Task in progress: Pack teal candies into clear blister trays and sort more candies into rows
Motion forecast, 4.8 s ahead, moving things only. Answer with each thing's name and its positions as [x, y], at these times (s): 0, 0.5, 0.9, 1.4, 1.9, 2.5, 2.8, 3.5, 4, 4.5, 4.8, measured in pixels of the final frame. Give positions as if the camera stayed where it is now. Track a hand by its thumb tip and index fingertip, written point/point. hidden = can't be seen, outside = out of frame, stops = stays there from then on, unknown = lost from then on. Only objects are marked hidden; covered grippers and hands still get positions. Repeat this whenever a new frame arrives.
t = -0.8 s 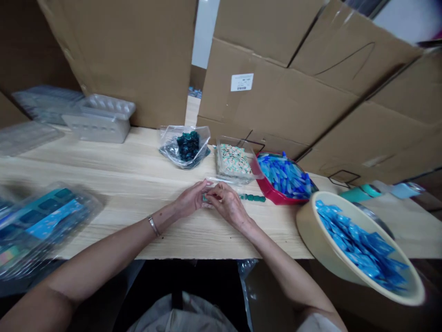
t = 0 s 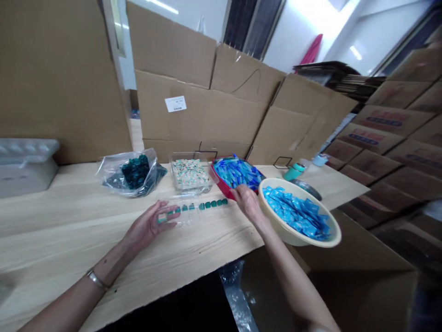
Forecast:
clear blister tray: [179, 214] [181, 213] [185, 216] [189, 216] [182, 218] [185, 214] [182, 213] [182, 213] [177, 208] [176, 208] [164, 226]
strip of five teal candies: [178, 209] [181, 208] [186, 207] [188, 207] [183, 209] [186, 208] [182, 208] [182, 208] [175, 200] [175, 199] [169, 213]
blue candy tube: hidden hidden [198, 190] [186, 203] [181, 203] [184, 203] [181, 202] [181, 201] [174, 195] [173, 194] [158, 214]
light blue sachet: hidden hidden hidden hidden hidden [257, 184] [186, 216] [189, 215] [183, 209] [183, 208] [172, 227]
small white-green candy packet: [163, 219] [165, 219] [168, 223] [170, 225] [168, 225] [169, 225] [170, 223] [170, 223] [158, 216] [159, 217] [145, 246]
left hand: [163, 204]/[169, 203] [163, 206]/[171, 204] [167, 209]/[176, 207] [167, 210]/[176, 207] [172, 213]/[178, 207] [169, 210]/[177, 208] [167, 210]/[176, 208] [166, 210]/[175, 207] [158, 203]/[164, 201] [158, 206]/[165, 204] [143, 231]/[151, 226]

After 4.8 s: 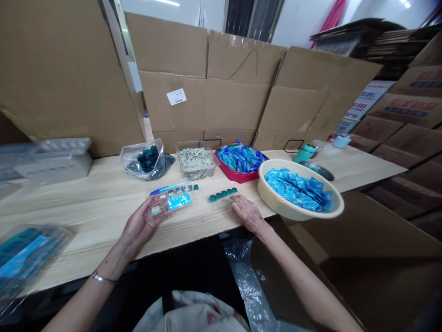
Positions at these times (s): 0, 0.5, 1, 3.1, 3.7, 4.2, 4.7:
clear blister tray: [172, 199] [195, 201] [188, 203] [16, 265] [7, 263] stops
strip of five teal candies: [175, 190] [196, 187] [178, 198] outside outside stops
blue candy tube: [166, 189] [178, 197] [169, 199] outside outside stops
light blue sachet: [179, 201] [202, 205] [195, 203] [20, 257] stops
small white-green candy packet: [156, 210] [180, 220] [175, 222] hidden hidden hidden hidden
left hand: [154, 199]/[160, 196] [171, 210]/[178, 203] [155, 214]/[175, 203] outside [151, 183]/[154, 183] [124, 152]/[121, 151] [77, 139]/[75, 139]
right hand: [235, 207]/[230, 208] [214, 198]/[221, 199] [190, 211]/[199, 210] [123, 207]/[130, 210] [197, 200]/[194, 205] unknown

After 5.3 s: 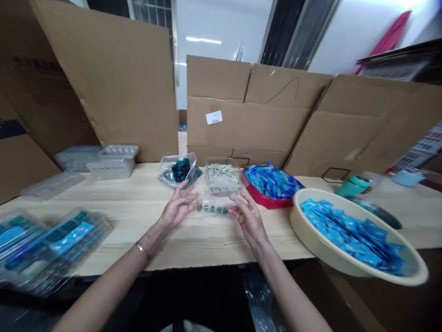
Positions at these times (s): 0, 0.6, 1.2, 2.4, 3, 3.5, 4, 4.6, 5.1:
clear blister tray: [213, 198] [214, 185] [209, 204] stops
left hand: [194, 197]/[192, 184] [194, 187]/[195, 184] [200, 197]/[201, 196] stops
right hand: [236, 201]/[241, 193] [244, 176]/[240, 177] unknown

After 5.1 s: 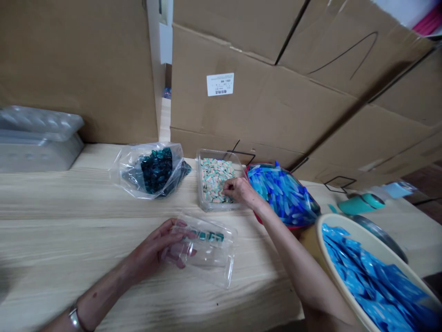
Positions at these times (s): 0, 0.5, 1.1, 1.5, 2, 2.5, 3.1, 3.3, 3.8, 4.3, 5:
clear blister tray: [200, 248] [200, 248] [200, 248] [201, 248] [201, 249] [200, 250] [196, 239] [193, 243] [192, 239] [198, 241] [200, 240]
small white-green candy packet: hidden hidden hidden hidden hidden [224, 187] [209, 208] [177, 242] [175, 242] [178, 244] [179, 244]
left hand: [183, 235]/[185, 227] [182, 235]/[185, 228] [183, 234]/[185, 228] [182, 235]/[186, 228] [183, 234]/[186, 228] [183, 235]/[186, 228] [178, 226]/[185, 223] [175, 224]/[184, 221] [175, 226]/[184, 221] [179, 225]/[186, 222] [180, 226]/[188, 223]
right hand: [225, 192]/[227, 194] [226, 189]/[229, 193] [223, 192]/[225, 192] [233, 199]/[228, 195] [229, 192]/[229, 192] [226, 191]/[226, 189] [208, 212]/[211, 207] [181, 242]/[179, 243] [178, 239]/[175, 238] [234, 194]/[234, 195] [234, 195]/[230, 193]

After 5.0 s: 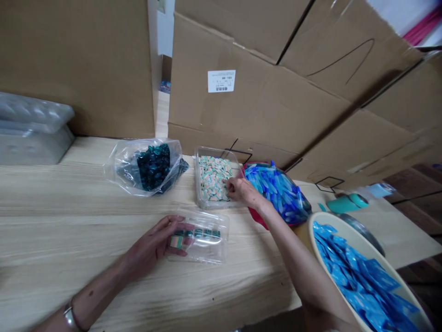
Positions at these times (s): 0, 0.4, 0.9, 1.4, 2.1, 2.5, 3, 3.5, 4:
small white-green candy packet: hidden hidden hidden hidden hidden hidden hidden [219, 193] [180, 242]
right hand: [231, 193]/[227, 191] [231, 192]/[228, 192] [231, 193]/[227, 191] [230, 191]/[226, 191] [220, 196]/[218, 195] [220, 197]/[219, 197] [220, 197]/[220, 196] [219, 196]/[219, 195] [190, 238]/[191, 233]

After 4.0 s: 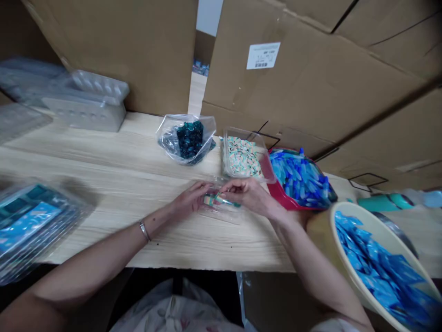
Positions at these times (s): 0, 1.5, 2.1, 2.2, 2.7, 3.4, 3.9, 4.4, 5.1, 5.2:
clear blister tray: [221, 201] [227, 208] [231, 208] [231, 209] [232, 208] [234, 212] [230, 205] [210, 186] [188, 241] [188, 241]
strip of five teal candies: [224, 201] [224, 201] [224, 201] [224, 201] [224, 201] [224, 201] [224, 201] [224, 201] [205, 192] [197, 201]
blue candy tube: hidden hidden [274, 177] [246, 189] [241, 193] [242, 198] [236, 189] [219, 169] [178, 228] [182, 221]
light blue sachet: hidden hidden hidden hidden hidden [380, 232] [238, 208] [218, 193] [196, 245] [202, 241]
small white-green candy packet: [213, 196] [210, 206] [214, 208] [214, 209] [215, 207] [216, 211] [214, 204] [184, 194] [167, 267] [173, 264]
left hand: [210, 186]/[216, 185] [216, 196]/[220, 192] [215, 195]/[220, 193] [216, 197]/[222, 195] [216, 197]/[222, 193] [216, 200]/[223, 196] [213, 194]/[220, 191] [182, 182]/[192, 179] [156, 244]/[163, 233] [160, 246]/[168, 234]
right hand: [222, 194]/[221, 193] [295, 191]/[289, 187] [280, 188]/[275, 178] [257, 196]/[250, 188] [339, 228]/[327, 220] [393, 233]/[388, 225] [251, 214]/[249, 209] [232, 229]/[227, 226] [232, 262]/[233, 257] [212, 265]/[214, 261]

